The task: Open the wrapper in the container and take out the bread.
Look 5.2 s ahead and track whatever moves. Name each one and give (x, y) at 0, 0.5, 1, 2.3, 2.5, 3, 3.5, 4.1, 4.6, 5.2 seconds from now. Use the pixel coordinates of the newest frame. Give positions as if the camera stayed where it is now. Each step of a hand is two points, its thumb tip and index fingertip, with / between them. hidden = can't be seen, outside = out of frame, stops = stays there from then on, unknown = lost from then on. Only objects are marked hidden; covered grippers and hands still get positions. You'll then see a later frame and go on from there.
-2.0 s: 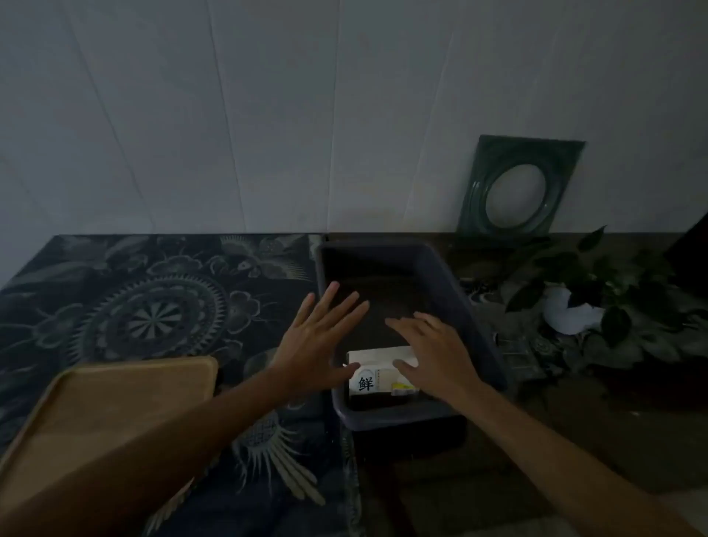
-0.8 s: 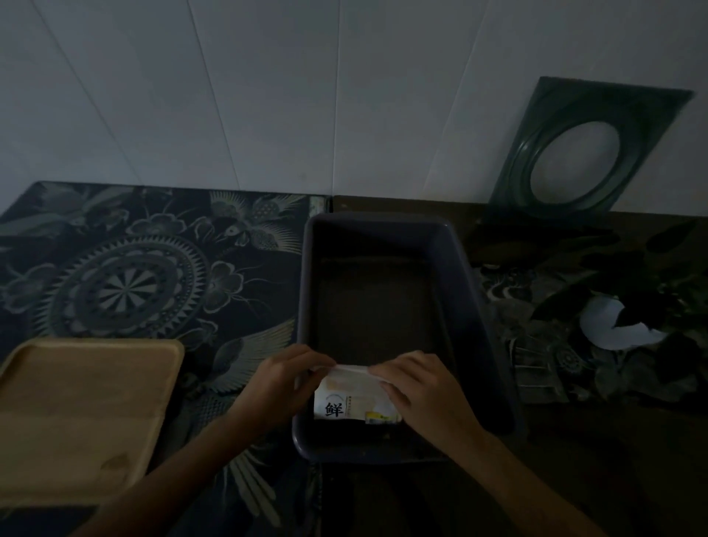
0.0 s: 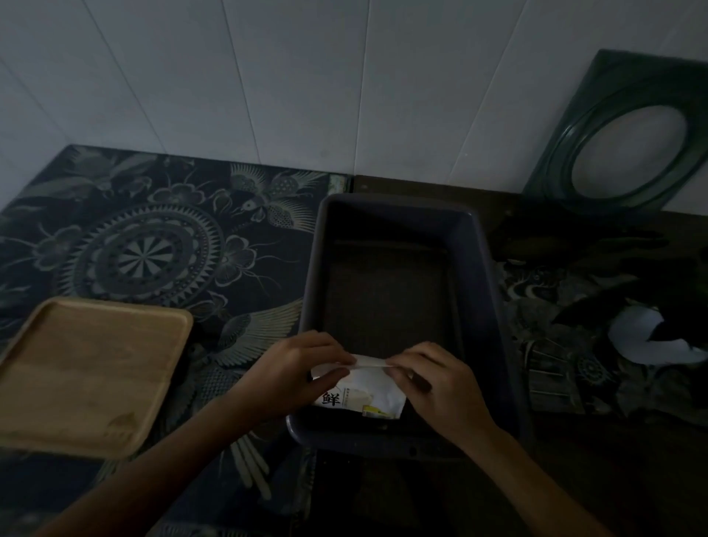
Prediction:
white paper bread wrapper: (361, 389) (355, 385) (347, 382) (350, 370) (357, 369) (358, 374) (357, 376) (361, 375) (354, 366) (339, 390)
left hand: (346, 370)/(356, 359) (347, 352)/(352, 353) (343, 333)/(350, 337) (340, 317)/(350, 322) (339, 316)/(349, 320) (333, 315)/(344, 321) (331, 320)/(343, 323) (334, 318)/(346, 318) (336, 313)/(346, 315) (333, 325)/(346, 325)
right hand: (393, 366)/(391, 361) (379, 371)/(379, 349) (356, 385)/(358, 377) (343, 369)/(341, 358) (332, 378)/(339, 357) (339, 397)/(340, 340) (326, 411)/(339, 347) (336, 404)/(342, 344) (335, 405)/(343, 340) (351, 386)/(350, 318)

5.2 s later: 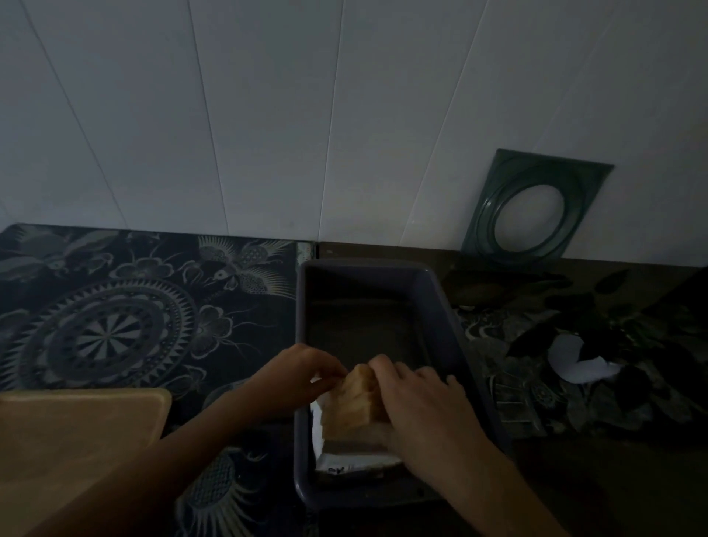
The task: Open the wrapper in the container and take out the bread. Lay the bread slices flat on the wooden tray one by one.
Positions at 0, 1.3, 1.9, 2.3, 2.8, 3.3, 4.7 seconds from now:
white paper bread wrapper: (348, 441) (373, 425) stops
square bread slice: (354, 407) (312, 415) (171, 507) (64, 505) (53, 500) (71, 514) (36, 510)
left hand: (340, 377)/(350, 376) (264, 443)/(283, 395) outside/(128, 497) outside/(17, 499) outside/(16, 494) (21, 512)/(33, 503) outside
right hand: (373, 426)/(364, 366) (317, 430)/(326, 371) outside/(209, 480) (56, 527)/(83, 493) (47, 498)/(60, 490) (68, 501)/(80, 495) (45, 495)/(79, 466)

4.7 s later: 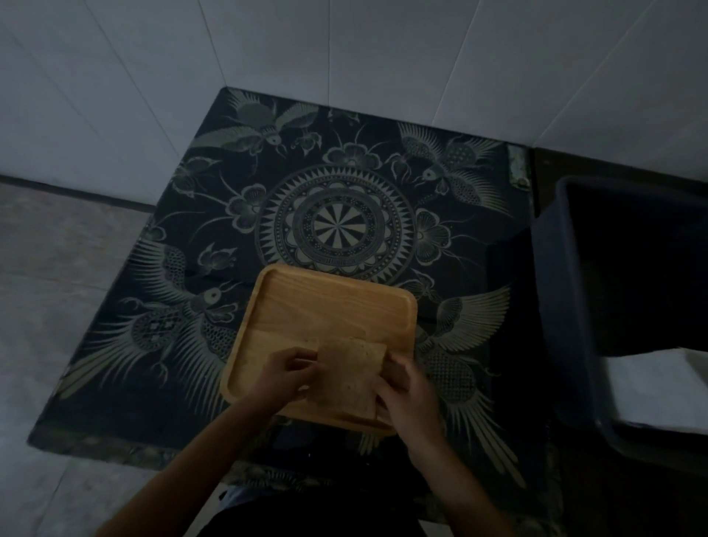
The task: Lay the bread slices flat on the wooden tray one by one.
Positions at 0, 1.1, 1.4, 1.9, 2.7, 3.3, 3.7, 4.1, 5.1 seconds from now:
square bread slice: (346, 376) (268, 366) (267, 368) (267, 371) (267, 364) stops
square bread slice: hidden (364, 378) (364, 378) (364, 378) (364, 378) (375, 382) (377, 383) (364, 361) (288, 298)
left hand: (322, 369)/(323, 364) (236, 364)/(242, 353) (234, 364)/(242, 353) (235, 363)/(242, 345) (334, 371)/(330, 327) (346, 386)/(345, 362) (348, 381)/(348, 362) (336, 356)/(337, 339) (265, 299)/(265, 284)
right hand: (369, 372)/(384, 353) (291, 357)/(305, 347) (293, 363)/(304, 349) (294, 364)/(306, 352) (362, 369)/(372, 345) (394, 389)/(404, 379) (398, 385)/(404, 379) (384, 372)/(395, 356) (314, 305)/(322, 294)

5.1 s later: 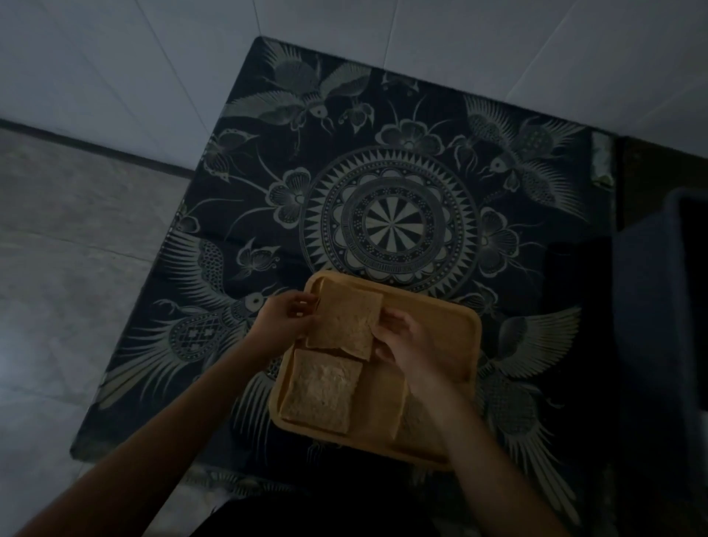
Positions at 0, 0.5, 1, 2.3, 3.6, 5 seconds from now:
square bread slice: (424, 423) (424, 423) (424, 423) (431, 412) (441, 399) (444, 344)
left hand: (319, 317)/(318, 299) (313, 312)/(312, 295) (311, 313)/(311, 295) (405, 410)/(396, 389) (417, 401)/(419, 386) (413, 343)/(416, 327)
right hand: (372, 326)/(379, 312) (362, 321)/(375, 307) (357, 325)/(368, 306) (460, 415)/(460, 403) (469, 404)/(473, 390) (467, 351)/(473, 337)

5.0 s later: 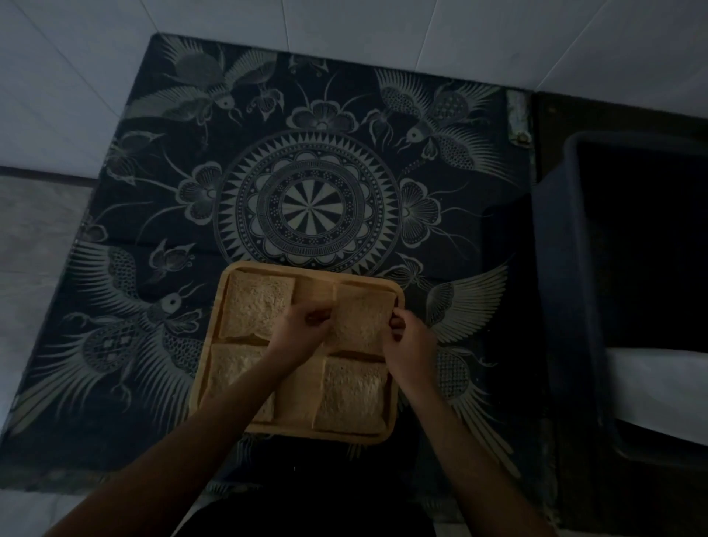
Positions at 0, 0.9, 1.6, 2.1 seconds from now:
left hand: (331, 322)/(334, 306) (322, 396)/(321, 374) (328, 365)/(317, 333) (334, 368)/(323, 332)
right hand: (385, 322)/(394, 308) (384, 394)/(385, 381) (386, 377)/(391, 359) (391, 364)/(396, 341)

